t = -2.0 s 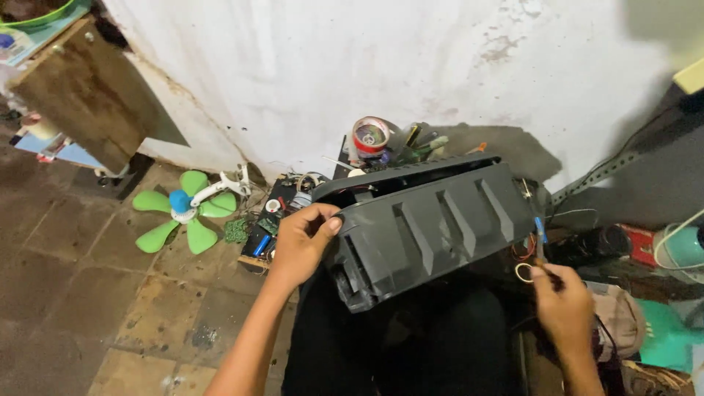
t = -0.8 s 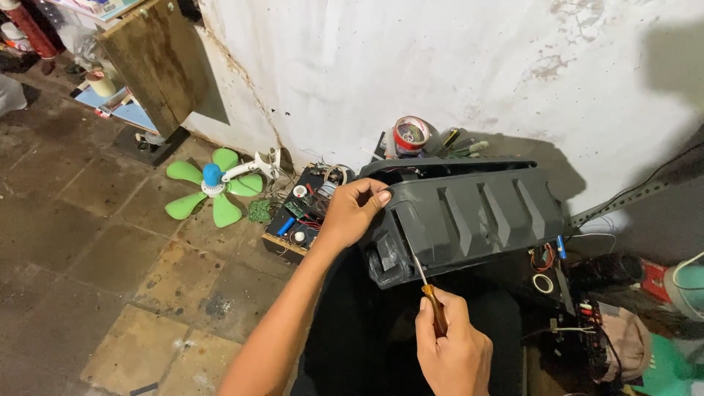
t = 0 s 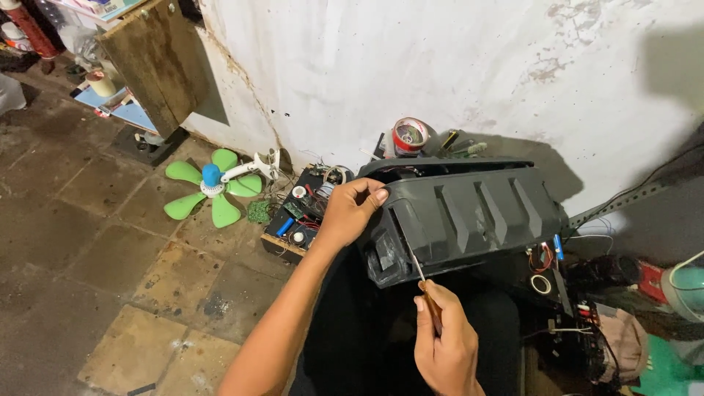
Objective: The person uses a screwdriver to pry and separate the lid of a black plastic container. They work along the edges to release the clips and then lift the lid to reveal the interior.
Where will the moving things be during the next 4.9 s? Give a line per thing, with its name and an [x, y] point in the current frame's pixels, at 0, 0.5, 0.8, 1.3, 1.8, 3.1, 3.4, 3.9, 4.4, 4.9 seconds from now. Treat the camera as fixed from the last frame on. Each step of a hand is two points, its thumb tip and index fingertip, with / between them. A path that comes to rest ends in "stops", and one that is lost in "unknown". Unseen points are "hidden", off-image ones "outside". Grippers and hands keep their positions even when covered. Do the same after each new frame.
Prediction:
dark gray ribbed plastic case: [462, 219] [463, 220] [463, 220] [462, 220] [462, 221] [455, 217] [454, 216] [452, 214] [448, 214] [442, 212]
screwdriver with amber handle: [424, 282] [423, 282] [423, 283] [425, 281] [414, 275] [421, 267] [419, 266] stops
right hand: [421, 307]/[428, 285] [419, 305]/[429, 285] [420, 305]/[429, 287] [426, 303]/[432, 283] [413, 297]/[416, 275] [425, 285]/[422, 262] [422, 285]/[420, 262] [416, 278]/[417, 271] stops

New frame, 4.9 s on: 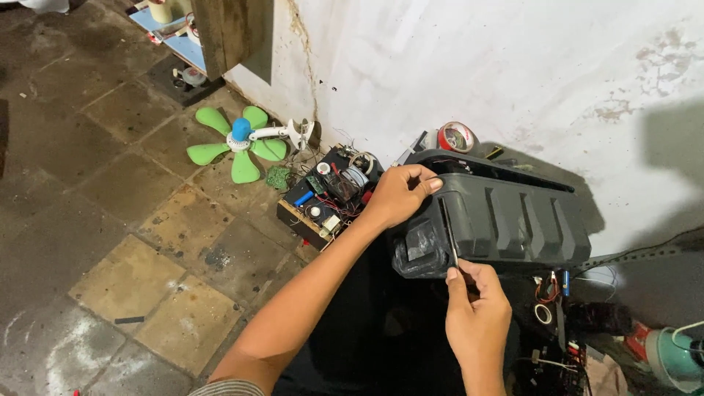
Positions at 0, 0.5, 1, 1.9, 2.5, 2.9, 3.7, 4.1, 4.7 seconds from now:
right hand: [455, 272]/[456, 265] [455, 272]/[456, 265] [454, 271]/[456, 263] [453, 268]/[458, 251] [456, 266]/[459, 245] [457, 272]/[461, 249] [460, 270]/[462, 252] [462, 258]/[456, 248] [464, 262]/[457, 253]

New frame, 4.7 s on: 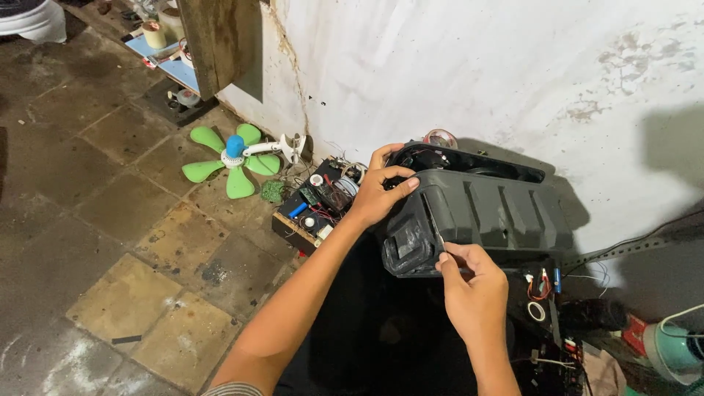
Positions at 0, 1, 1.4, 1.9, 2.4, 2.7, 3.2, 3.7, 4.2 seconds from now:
right hand: [447, 257]/[440, 249] [448, 271]/[456, 269] [441, 262]/[450, 263] [442, 262]/[450, 262] [442, 260]/[450, 260] [436, 257]/[443, 251] [434, 254]/[436, 242] stops

